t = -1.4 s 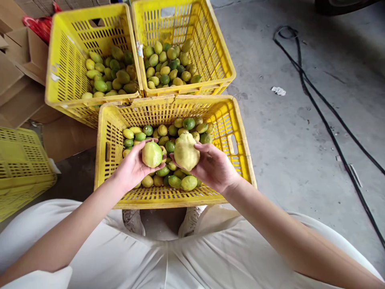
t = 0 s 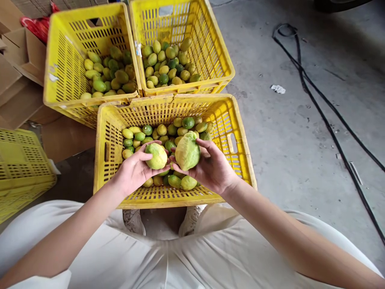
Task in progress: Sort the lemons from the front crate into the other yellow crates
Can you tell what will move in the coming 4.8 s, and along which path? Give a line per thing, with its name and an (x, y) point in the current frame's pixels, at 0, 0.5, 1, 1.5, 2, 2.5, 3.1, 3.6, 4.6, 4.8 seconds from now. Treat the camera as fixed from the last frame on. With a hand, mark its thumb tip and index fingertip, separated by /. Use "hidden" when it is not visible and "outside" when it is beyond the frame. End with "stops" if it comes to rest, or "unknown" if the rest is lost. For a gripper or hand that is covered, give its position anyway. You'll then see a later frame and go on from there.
large bumpy green-yellow lemon: (188, 151) (194, 146) (187, 148) (189, 154) (193, 154) (186, 145) (192, 144) (181, 155) (187, 149) (187, 152)
left hand: (157, 154)/(159, 144) (157, 150)/(160, 147) (164, 159)/(161, 150) (155, 153)/(158, 145) (153, 146)/(157, 144) (161, 156)/(153, 148) (152, 148)/(154, 139) (148, 149)/(155, 138) (152, 143)/(159, 143) (153, 141)/(159, 146)
right hand: (192, 138)/(183, 141) (192, 138)/(189, 135) (196, 143)/(191, 135) (192, 140)/(183, 140) (191, 135)/(179, 139) (193, 135)/(180, 134) (200, 137)/(186, 132) (188, 143)/(176, 139) (191, 140)/(182, 138) (183, 144)/(179, 141)

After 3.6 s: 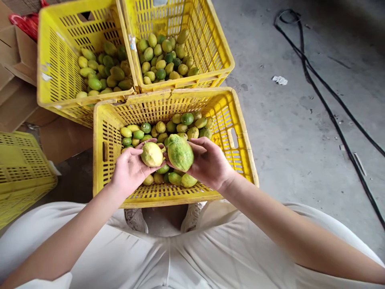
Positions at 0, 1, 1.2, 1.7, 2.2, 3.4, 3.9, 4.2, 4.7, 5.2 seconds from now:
large bumpy green-yellow lemon: (180, 153) (186, 147) (186, 150) (178, 147) (186, 146) (188, 152) (182, 151) (189, 152) (180, 149) (183, 150)
left hand: (146, 148)/(153, 136) (149, 142)/(157, 141) (150, 140)/(157, 144) (156, 149)/(159, 139) (160, 150)/(158, 145) (152, 140)/(154, 143) (155, 144)/(157, 141) (158, 147)/(160, 144) (155, 147)/(153, 145) (148, 145)/(152, 141)
right hand: (186, 140)/(174, 137) (189, 137)/(180, 135) (181, 142)/(177, 139) (188, 138)/(180, 133) (186, 136)/(181, 134) (180, 140)/(181, 133) (180, 140)/(181, 135) (179, 135)/(182, 137) (182, 143)/(180, 137) (187, 134)/(177, 136)

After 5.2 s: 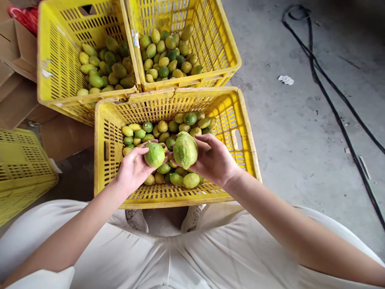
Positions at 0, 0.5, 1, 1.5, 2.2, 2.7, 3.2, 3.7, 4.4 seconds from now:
large bumpy green-yellow lemon: (185, 150) (187, 151) (185, 146) (100, 51) (103, 68) (105, 78) stops
round green-yellow lemon: (154, 155) (149, 163) (153, 165) (148, 163) outside hidden hidden hidden hidden
ridged oblong yellow-green lemon: hidden hidden hidden hidden hidden hidden hidden (146, 115) (138, 96)
smooth oval yellow lemon: hidden hidden hidden hidden hidden hidden hidden (176, 120) (176, 94)
left hand: (151, 146)/(155, 142) (156, 145)/(157, 153) (151, 152)/(152, 153) (144, 148)/(145, 148) outside (158, 157)/(163, 145) (156, 160)/(162, 154) (150, 121)/(153, 107) (138, 85)/(143, 77)
right hand: (191, 136)/(181, 137) (181, 137)/(176, 139) (180, 137)/(175, 137) (143, 25)/(123, 21) (236, 106)/(239, 97) (197, 126)/(196, 125) (183, 146)/(176, 139) (170, 117)/(167, 111) (170, 88)/(169, 74)

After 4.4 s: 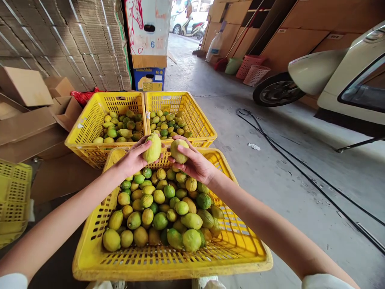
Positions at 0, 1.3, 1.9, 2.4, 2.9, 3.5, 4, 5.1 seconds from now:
ridged oblong yellow-green lemon: (152, 148) (150, 152) (153, 154) (149, 156) (150, 156) (154, 157) (152, 152) (150, 154)
smooth oval yellow lemon: (179, 150) (180, 156) (179, 152) (180, 154) (182, 154) (184, 160) (187, 153) (174, 151)
left hand: (155, 142)/(157, 137) (147, 145)/(154, 141) (149, 149)/(154, 144) (148, 144)/(154, 144) (156, 143)/(158, 145) (157, 143)/(162, 146) (150, 141)/(156, 142) (145, 145)/(155, 142)
right hand: (176, 146)/(175, 138) (179, 144)/(173, 145) (178, 141)/(173, 143) (178, 139)/(175, 144) (181, 140)/(179, 141) (182, 141)/(181, 147) (188, 138)/(181, 141) (180, 145)/(174, 139)

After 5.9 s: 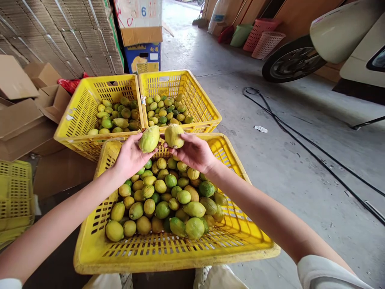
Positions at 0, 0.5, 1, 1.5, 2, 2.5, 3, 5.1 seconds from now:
ridged oblong yellow-green lemon: (149, 139) (140, 139) (151, 141) (148, 140) (149, 142) (151, 141) (146, 145) (143, 141)
smooth oval yellow lemon: (174, 136) (187, 136) (182, 144) (176, 141) (183, 145) (185, 137) (184, 130) (179, 129)
left hand: (143, 134)/(147, 129) (135, 121)/(144, 131) (145, 133)/(154, 131) (144, 130)/(151, 129) (142, 131)/(149, 130) (147, 133)/(154, 131) (151, 133)/(154, 134) (141, 126)/(149, 133)
right hand: (179, 134)/(173, 127) (186, 117)/(182, 135) (177, 128)/(178, 130) (174, 136)/(174, 128) (178, 131)/(177, 132) (180, 126)/(180, 126) (186, 127)/(186, 117) (179, 125)/(180, 118)

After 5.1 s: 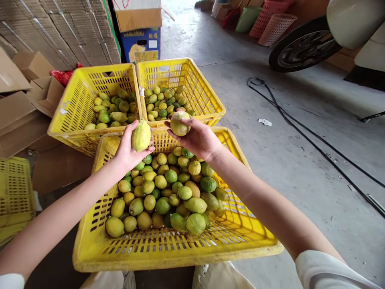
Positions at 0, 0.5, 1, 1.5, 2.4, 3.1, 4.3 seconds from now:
ridged oblong yellow-green lemon: (141, 136) (145, 143) (145, 135) (132, 133) (141, 144) (147, 164) (156, 111)
smooth oval yellow lemon: (180, 123) (182, 131) (186, 137) (184, 131) (179, 145) (119, 81) hidden
left hand: (139, 120)/(147, 127) (145, 132)/(151, 134) (144, 123)/(148, 127) (127, 115)/(133, 119) (145, 131)/(147, 131) (149, 157)/(153, 157) (143, 104)/(149, 102)
right hand: (180, 118)/(181, 111) (180, 111)/(175, 118) (177, 118)/(177, 125) (175, 120)/(176, 117) (171, 126)/(170, 133) (114, 101)/(104, 80) (141, 142)/(137, 137)

